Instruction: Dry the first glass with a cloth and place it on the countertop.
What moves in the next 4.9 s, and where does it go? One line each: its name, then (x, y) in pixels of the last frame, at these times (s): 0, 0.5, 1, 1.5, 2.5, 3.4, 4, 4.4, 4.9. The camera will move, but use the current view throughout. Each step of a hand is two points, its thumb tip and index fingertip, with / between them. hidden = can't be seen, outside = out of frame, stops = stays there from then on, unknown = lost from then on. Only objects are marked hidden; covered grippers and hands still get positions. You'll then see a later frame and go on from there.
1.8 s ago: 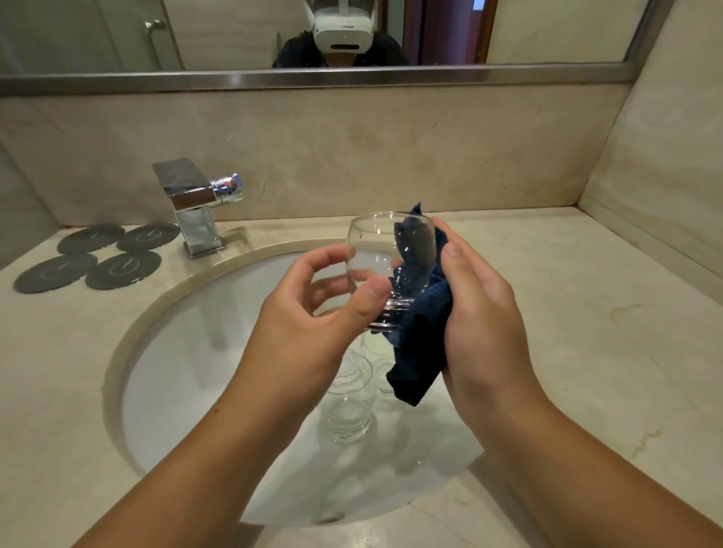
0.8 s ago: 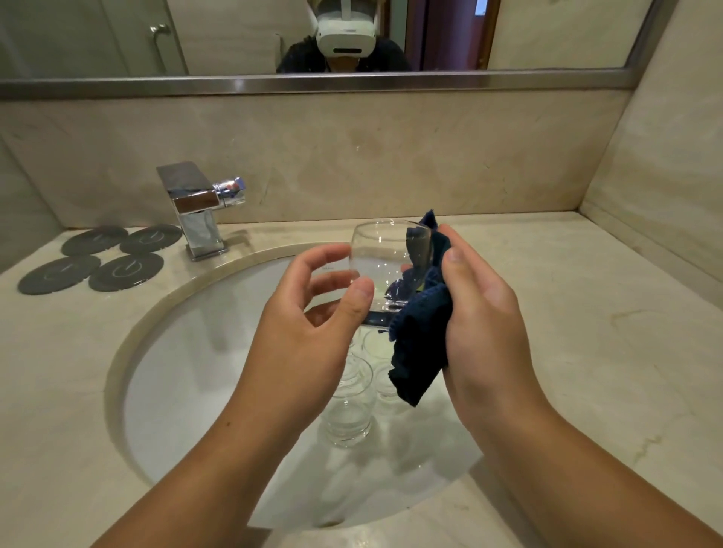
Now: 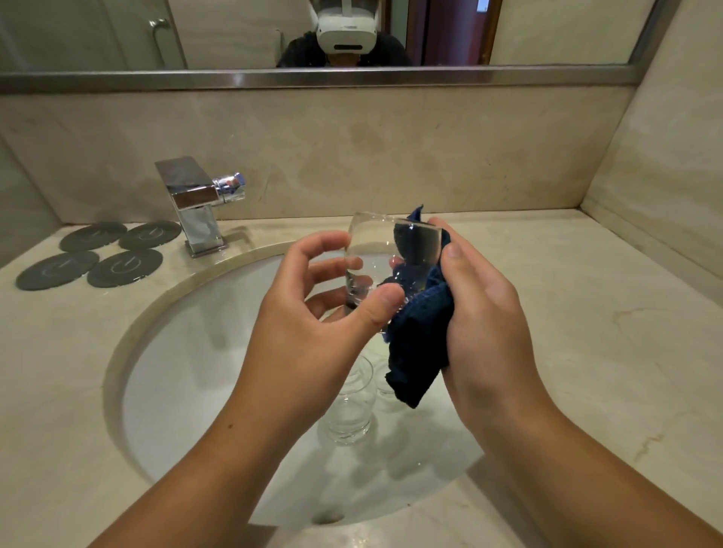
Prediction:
clear drinking glass: (391, 263) (393, 261) (398, 261) (400, 259) (392, 249) (370, 262) (368, 285) (359, 275) (358, 295)
dark blue cloth: (421, 320) (424, 318) (427, 320) (426, 324) (421, 322) (455, 290) (445, 328) (432, 318) (403, 341)
left hand: (396, 297)/(359, 240) (383, 272)/(357, 225) (387, 268)/(357, 225) (395, 273)/(372, 239) (407, 288)/(363, 230) (370, 289)/(339, 234) (340, 263)/(326, 248) (324, 239)/(320, 251) (315, 249)/(332, 271)
right hand: (448, 243)/(414, 222) (451, 248)/(417, 227) (449, 248)/(411, 237) (444, 247)/(406, 247) (446, 254)/(411, 243) (478, 227)/(469, 198) (442, 281)/(389, 284) (428, 276)/(415, 253) (387, 353)/(335, 280)

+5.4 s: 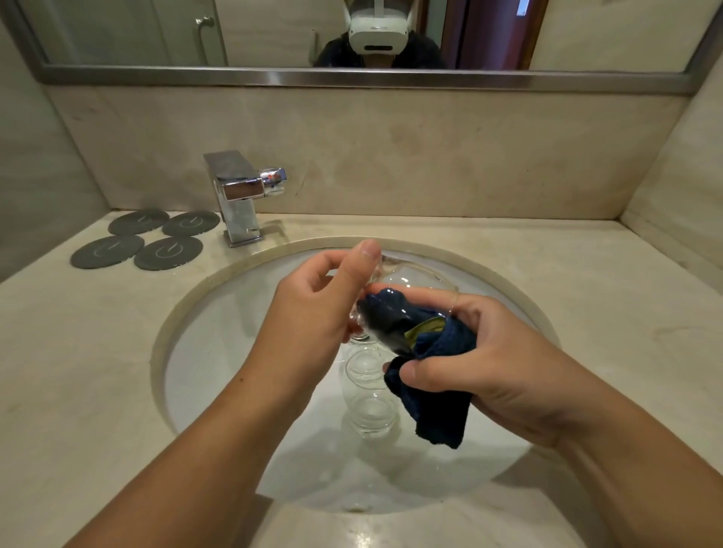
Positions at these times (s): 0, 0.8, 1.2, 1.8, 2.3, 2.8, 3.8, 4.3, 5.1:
clear drinking glass: (407, 303) (407, 269) (416, 285) (422, 279) (418, 282) (422, 286) (420, 294) stops
dark blue cloth: (434, 356) (453, 313) (444, 335) (449, 324) (450, 329) (451, 345) (456, 345) (459, 357) (461, 354)
left hand: (376, 239)/(381, 270) (377, 248)/(389, 250) (385, 263)/(391, 243) (385, 245)/(380, 231) (374, 262)/(381, 239) (396, 281)/(389, 234) (386, 266)/(392, 252) (389, 292)/(391, 253) (387, 281)/(399, 263)
right hand: (400, 378)/(371, 295) (406, 329)/(411, 257) (398, 348)/(392, 299) (407, 321)/(402, 284) (409, 328)/(400, 295) (404, 334)/(394, 296) (410, 344)/(398, 307) (406, 355)/(391, 310) (412, 359)/(399, 307)

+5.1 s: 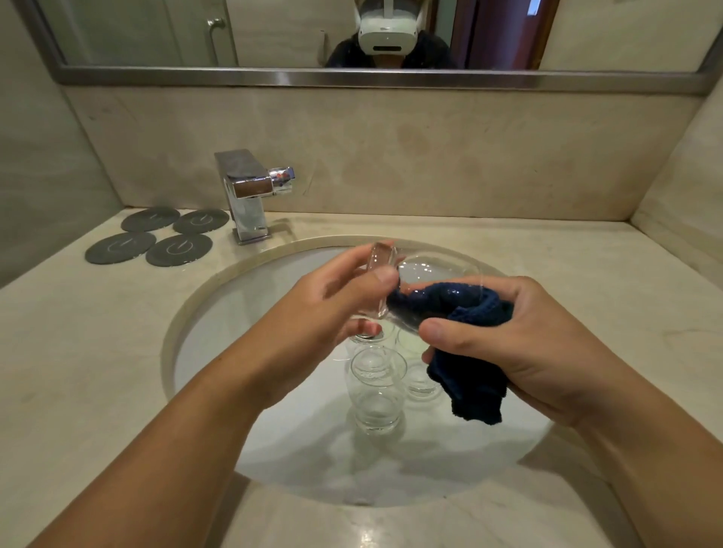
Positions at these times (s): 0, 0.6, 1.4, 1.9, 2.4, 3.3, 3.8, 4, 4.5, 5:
left hand: (392, 278)/(405, 261) (402, 295)/(407, 246) (384, 258)/(400, 282) (392, 260)/(404, 265) (408, 306)/(401, 237) (398, 283)/(403, 255) (407, 307)/(406, 252) (395, 265)/(402, 270) (399, 301)/(402, 253) (400, 296)/(404, 247)
right hand: (416, 354)/(404, 303) (415, 342)/(409, 310) (430, 313)/(417, 305) (419, 302)/(421, 295) (421, 364)/(400, 300) (424, 340)/(413, 311) (426, 333)/(412, 310) (424, 336)/(418, 312) (425, 337)/(415, 307) (421, 358)/(399, 301)

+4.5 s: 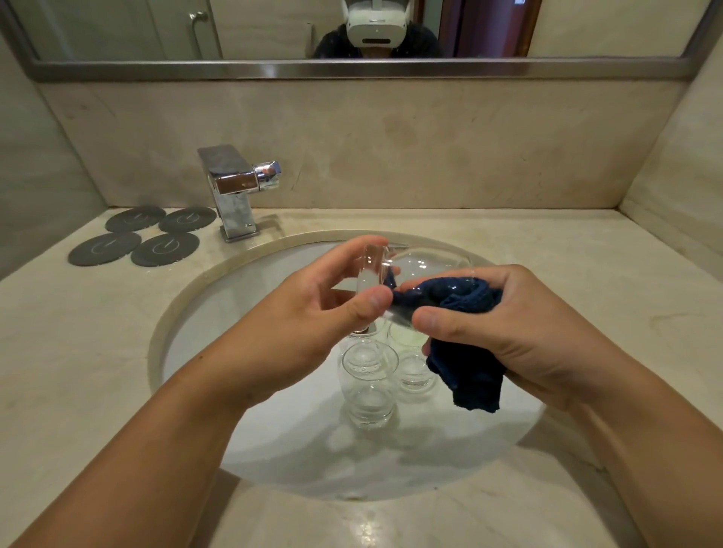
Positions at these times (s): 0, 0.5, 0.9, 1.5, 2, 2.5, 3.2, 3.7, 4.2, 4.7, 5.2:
clear drinking glass: (416, 287) (412, 293) (409, 291) (411, 287) (413, 284) (418, 289) (424, 293) (350, 263) (250, 242) (86, 214) (97, 190)
dark blue cloth: (462, 342) (451, 345) (451, 344) (457, 340) (463, 333) (466, 337) (483, 344) (473, 302) (330, 275) (184, 240) (189, 262)
left hand: (385, 294)/(389, 246) (386, 289)/(390, 239) (379, 259)/(385, 241) (376, 254)/(386, 259) (393, 308)/(385, 239) (381, 290)/(381, 246) (391, 305)/(388, 251) (328, 242)/(321, 219) (243, 217)/(212, 185) (89, 185)/(46, 158) (107, 164)/(69, 141)
right hand: (411, 329)/(402, 300) (408, 350)/(385, 294) (408, 338)/(391, 309) (412, 317)/(399, 302) (428, 291)/(406, 291) (415, 305)/(403, 301) (442, 323)/(411, 308) (462, 250)/(443, 254) (301, 245)/(290, 232) (170, 248)/(143, 210) (179, 267)/(147, 242)

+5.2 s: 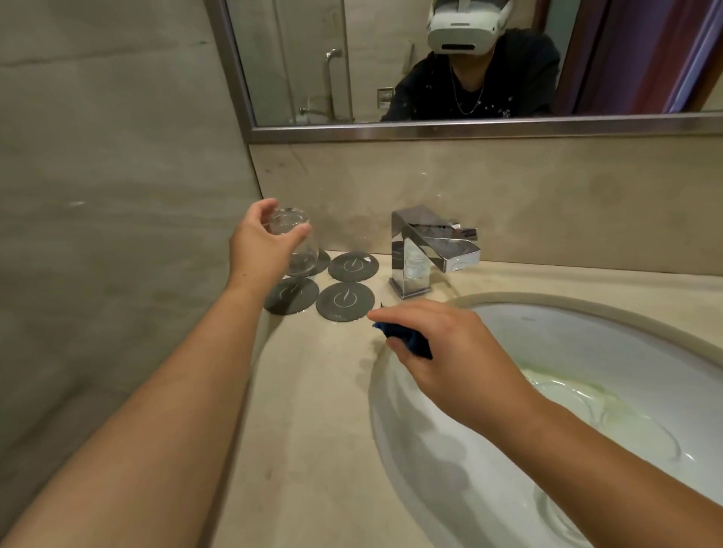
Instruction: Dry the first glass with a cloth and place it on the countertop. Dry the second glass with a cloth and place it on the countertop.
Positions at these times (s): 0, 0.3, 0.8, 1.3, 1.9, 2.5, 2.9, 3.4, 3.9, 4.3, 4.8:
dark blue cloth: (407, 338) (409, 333) (416, 326) (488, 343) (718, 432) (717, 432) outside (719, 494) outside outside outside
clear drinking glass: (571, 514) (571, 514) (571, 514) (571, 514) (571, 514) (583, 493) (634, 461) (614, 433) (641, 448) (637, 445) (659, 415)
left hand: (308, 221)/(275, 198) (313, 222)/(281, 202) (315, 226)/(288, 204) (379, 270)/(372, 238) (622, 490)/(574, 420) (635, 536)/(568, 455) (668, 454)/(628, 448) (675, 474)/(572, 401) (684, 521)/(633, 420) (691, 498)/(620, 401) outside/(647, 374)
right hand: (393, 340)/(369, 315) (395, 333)/(374, 314) (402, 328)/(383, 308) (469, 348)/(450, 323) (692, 387)/(680, 365) (705, 380)/(696, 361) (710, 380)/(701, 363) (678, 423)/(646, 445) outside/(681, 390) outside/(679, 391) outside/(677, 373)

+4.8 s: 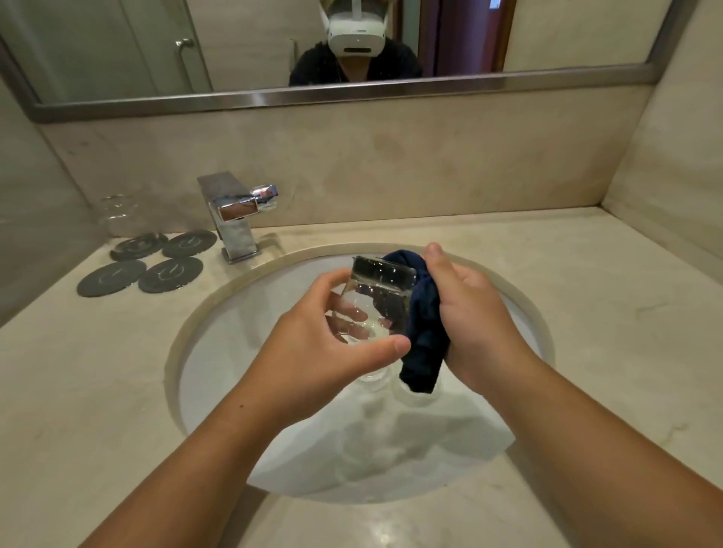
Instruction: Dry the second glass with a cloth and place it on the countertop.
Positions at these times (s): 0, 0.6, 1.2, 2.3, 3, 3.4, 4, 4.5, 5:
dark blue cloth: (421, 321) (378, 301) (390, 301) (407, 307) (410, 311) (404, 305) (401, 300) (413, 298) (415, 303)
clear drinking glass: (376, 303) (337, 273) (346, 269) (365, 260) (367, 269) (358, 272) (357, 276) (369, 270) (371, 265)
left hand: (407, 345)/(368, 274) (347, 275)/(335, 263) (359, 277)/(330, 245) (350, 282)/(342, 243) (361, 276)/(347, 250) (352, 292)/(340, 263) (367, 287)/(345, 268) (350, 292)/(347, 263) (367, 281)/(363, 266)
right hand: (427, 244)/(388, 269) (371, 277)/(360, 229) (388, 276)/(378, 223) (400, 259)/(394, 216) (407, 260)/(400, 219) (398, 261)/(396, 218) (391, 266)/(389, 218) (406, 256)/(406, 208) (414, 252)/(408, 209)

